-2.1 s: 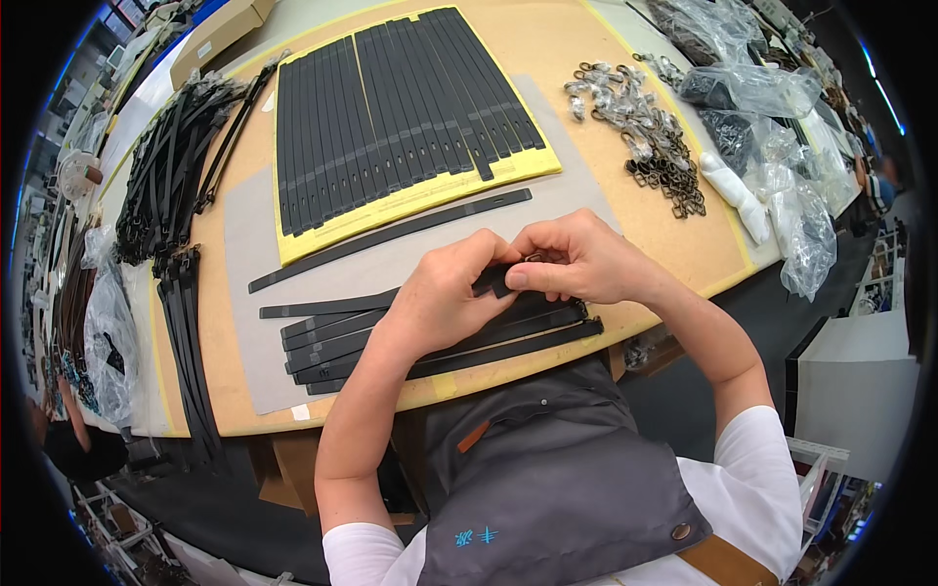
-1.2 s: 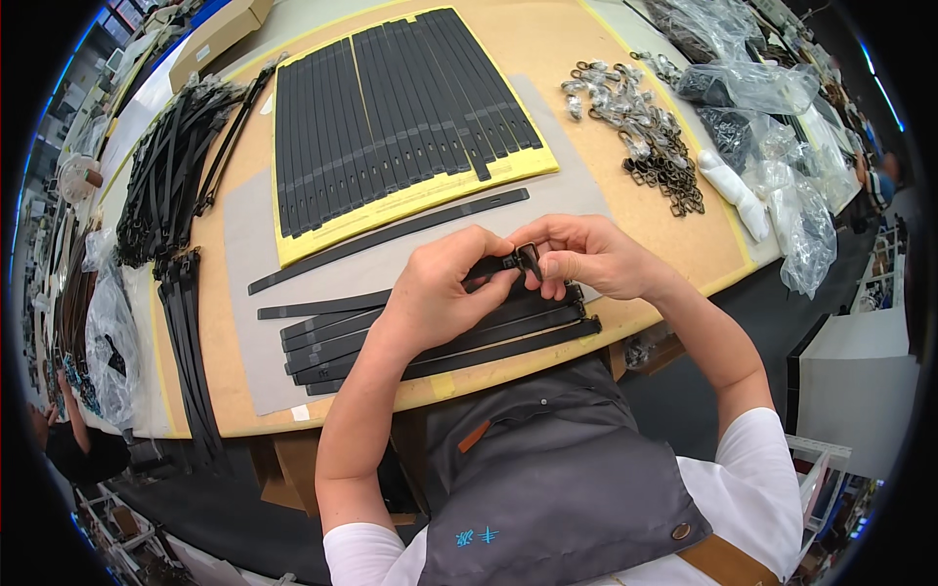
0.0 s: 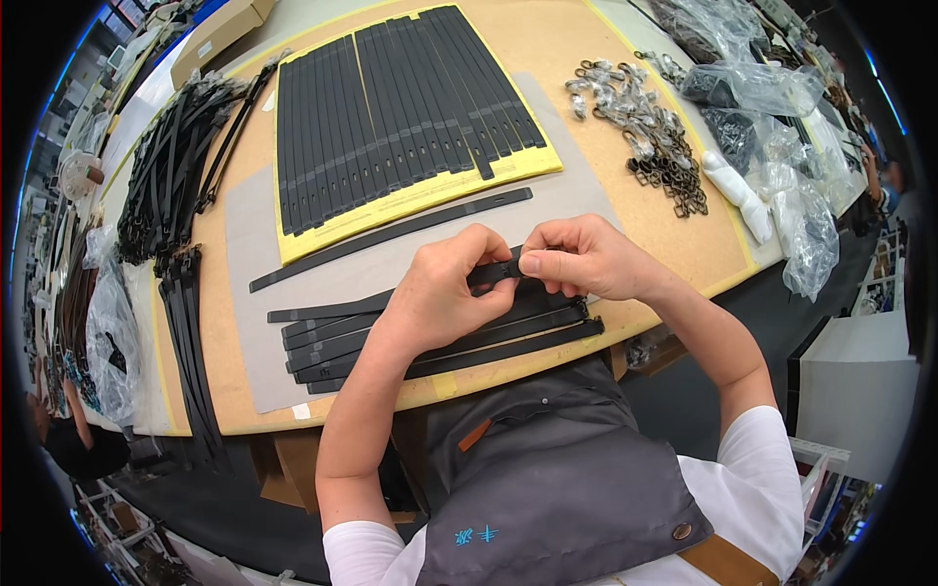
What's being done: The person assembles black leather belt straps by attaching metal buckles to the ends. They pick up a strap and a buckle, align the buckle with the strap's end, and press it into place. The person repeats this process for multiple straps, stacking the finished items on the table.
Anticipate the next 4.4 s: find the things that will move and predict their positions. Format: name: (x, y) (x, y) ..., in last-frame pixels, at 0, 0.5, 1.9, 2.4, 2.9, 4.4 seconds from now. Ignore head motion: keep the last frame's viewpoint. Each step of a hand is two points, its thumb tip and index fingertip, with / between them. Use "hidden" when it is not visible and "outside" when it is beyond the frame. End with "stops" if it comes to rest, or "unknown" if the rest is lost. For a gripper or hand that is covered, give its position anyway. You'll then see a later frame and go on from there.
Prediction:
black leather strap: (393, 300) (394, 300) (396, 300) (397, 300) (398, 297) (441, 266)
metal buckle: hidden hidden (548, 255) (555, 258) (556, 262) (595, 244)
left hand: (507, 282)/(497, 262) (508, 281)/(499, 264) (514, 283)/(503, 265) (516, 289)/(508, 266) (512, 288)/(509, 270) (429, 278)/(426, 262)
right hand: (521, 262)/(527, 278) (520, 261)/(530, 278) (519, 268)/(532, 276) (520, 268)/(534, 282) (519, 271)/(528, 283) (545, 253)/(577, 273)

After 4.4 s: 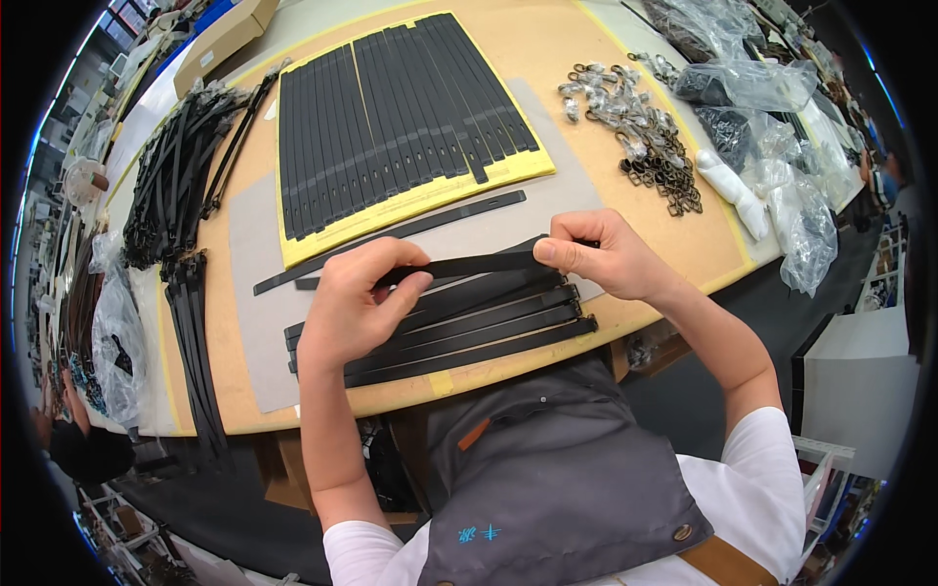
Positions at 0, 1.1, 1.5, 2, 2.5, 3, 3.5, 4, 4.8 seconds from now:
black leather strap: (388, 234) (393, 255) (398, 259) (396, 263) (401, 261) (404, 276) stops
metal buckle: hidden hidden hidden hidden (619, 173) (619, 173) (611, 177) (578, 216) (565, 215)
small black keeper loop: hidden hidden (607, 177) (580, 211) (546, 215) hidden hidden hidden hidden
left hand: (423, 280)/(420, 264) (499, 231)/(488, 205) (506, 235)/(496, 215) (508, 243)/(498, 221) (511, 245)/(503, 221) (520, 253)/(514, 224) (510, 248)/(503, 228) (502, 248)/(494, 229) (503, 246)/(496, 229)
right hand: (535, 253)/(567, 273) (617, 163)/(627, 160) (603, 186)/(606, 183) (582, 203)/(581, 196) (550, 211)/(536, 206) (521, 231)/(512, 212) (618, 181)/(613, 171) (588, 202)/(582, 197) (568, 204)/(565, 208)

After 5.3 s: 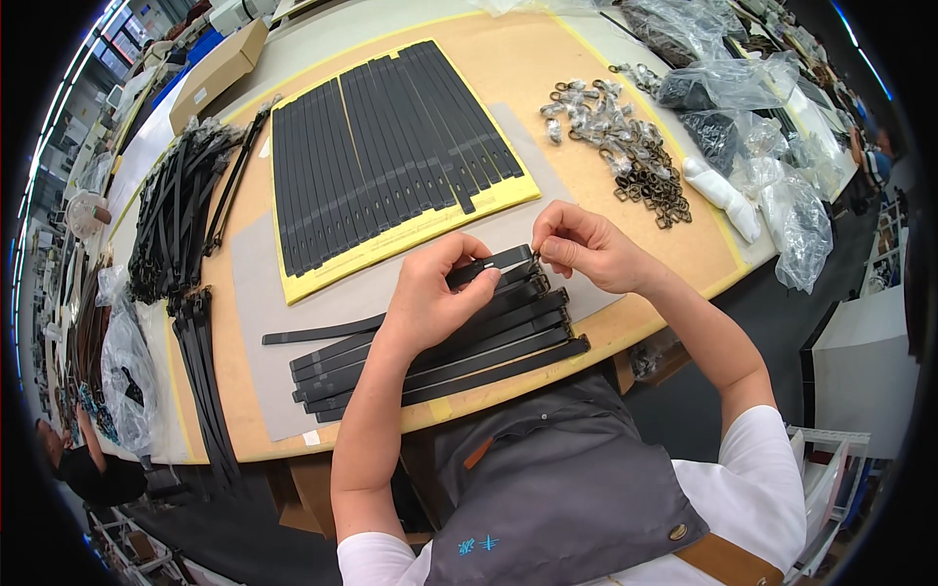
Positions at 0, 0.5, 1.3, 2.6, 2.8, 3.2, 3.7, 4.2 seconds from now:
metal buckle: (536, 255) (508, 282) hidden (516, 278) hidden hidden hidden hidden
left hand: (489, 277)/(480, 263) (507, 299)/(496, 282) (510, 296)/(495, 282) (507, 296)/(499, 279) (507, 300)/(502, 280) (502, 296)/(491, 276) stops
right hand: (544, 245)/(540, 248) (523, 275)/(517, 276) (510, 283)/(519, 271) (521, 274)/(510, 266) (503, 285)/(507, 289) (513, 277)/(516, 284) stops

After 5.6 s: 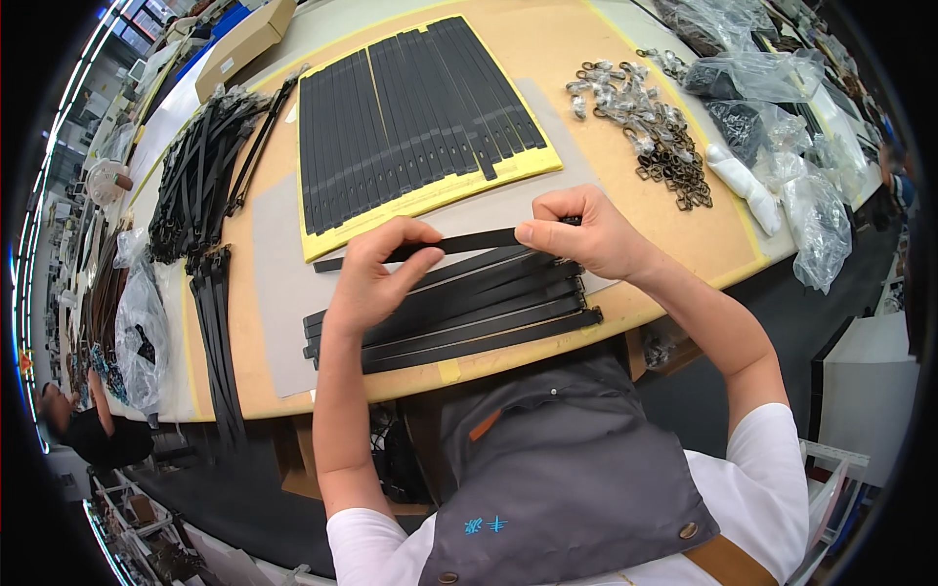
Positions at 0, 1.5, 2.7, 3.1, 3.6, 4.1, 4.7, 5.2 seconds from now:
bundle of buckled black straps: (451, 311) (486, 367) (220, 359) (215, 348) stops
yellow board of black straps: (416, 132) (416, 132) (416, 132) (416, 132) (416, 132) (418, 119) (454, 165) (441, 201)
black leather strap: hidden hidden hidden hidden hidden hidden (328, 216) (364, 323)
left hand: (438, 255)/(433, 242) (489, 425)/(508, 413) (235, 369)/(235, 362) (231, 377)/(222, 369) (271, 289)/(252, 275) (312, 219)/(320, 242) (424, 311)/(451, 322) (568, 327)/(596, 328)
right hand: (520, 237)/(558, 252) (505, 417)/(454, 364) (491, 350)/(465, 302) (487, 355)/(465, 310) (521, 249)/(516, 211) (543, 104)/(544, 125) (598, 61)/(594, 94) (542, 38)/(560, 68)

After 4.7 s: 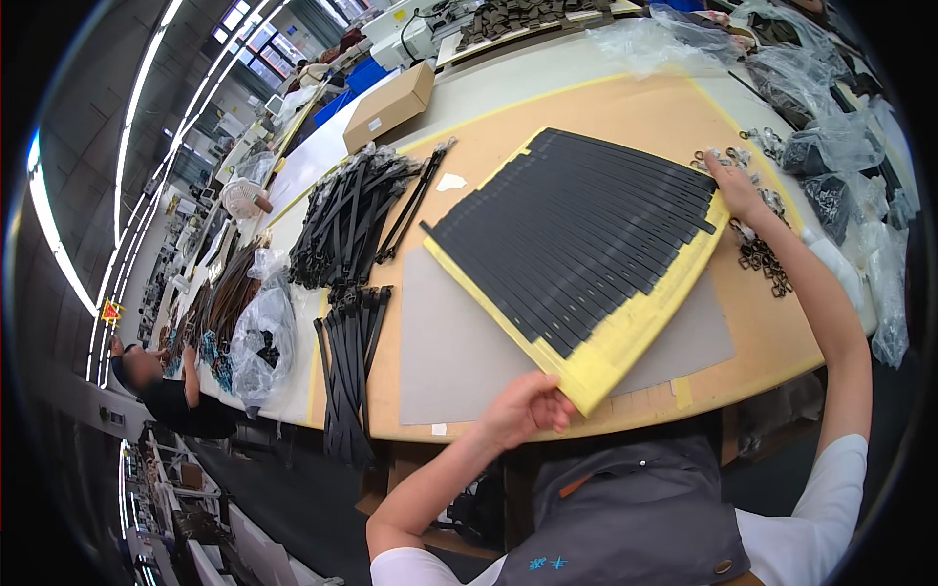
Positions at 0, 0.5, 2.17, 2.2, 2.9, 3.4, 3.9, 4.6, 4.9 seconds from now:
yellow board of black straps: (583, 252) (572, 282) (536, 242) stops
black leather strap: (475, 284) (492, 380) (503, 338) (506, 338) (553, 344) (552, 347) stops
left hand: (547, 375)/(567, 387) (664, 401)/(688, 404) (574, 317)/(565, 309) (574, 319)/(565, 311) (627, 320)/(620, 312) (625, 330)/(622, 320) (428, 295)/(421, 284) (272, 354)/(278, 354) (278, 346)/(272, 339)
right hand: (702, 153)/(702, 183) (654, 130)/(672, 158) (700, 320)/(698, 313) (712, 307)/(710, 302) (743, 250)/(745, 248) (842, 240)/(841, 241) (823, 282)/(821, 278) (841, 282)/(841, 280) (846, 287)/(847, 284)

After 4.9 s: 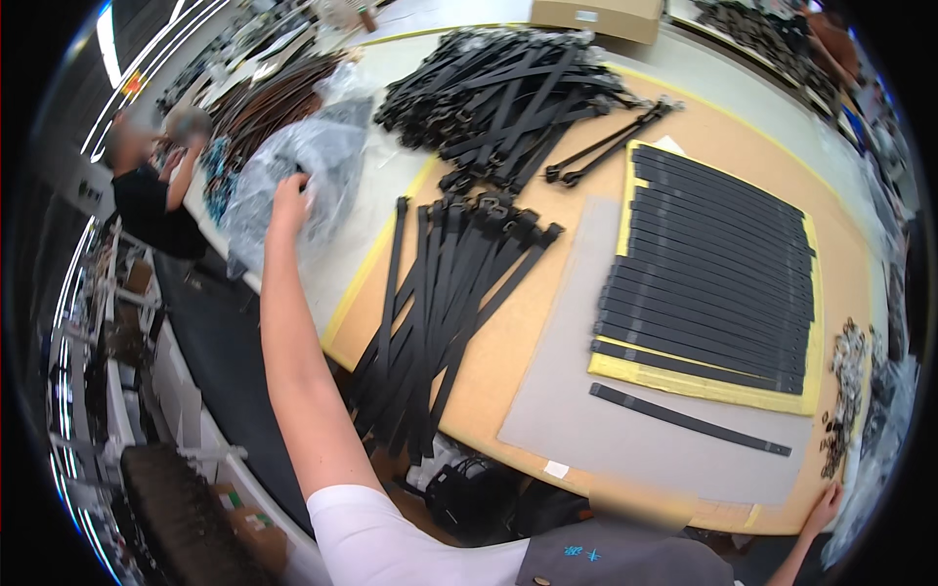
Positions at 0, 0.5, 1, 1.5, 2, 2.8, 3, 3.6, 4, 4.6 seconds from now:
handful of black keeper loops: hidden hidden hidden hidden (346, 139) (828, 461) (830, 468) (840, 469) stops
left hand: (300, 193)/(296, 179) (310, 178)/(299, 176) (304, 190)/(295, 188) (276, 180)/(263, 180) (347, 87)/(361, 93) (816, 455)/(814, 447) (815, 458)/(818, 451) (836, 429)/(828, 424) (787, 433)/(786, 422) (763, 444)/(760, 439)
right hand: (834, 480)/(834, 477) (828, 475)/(827, 476) (827, 475)/(827, 476) (826, 475)/(825, 476) (823, 472)/(822, 472) (819, 465)/(819, 462) (820, 466)/(822, 461) (814, 469)/(821, 463) (802, 476)/(805, 471) (793, 448)/(784, 448)

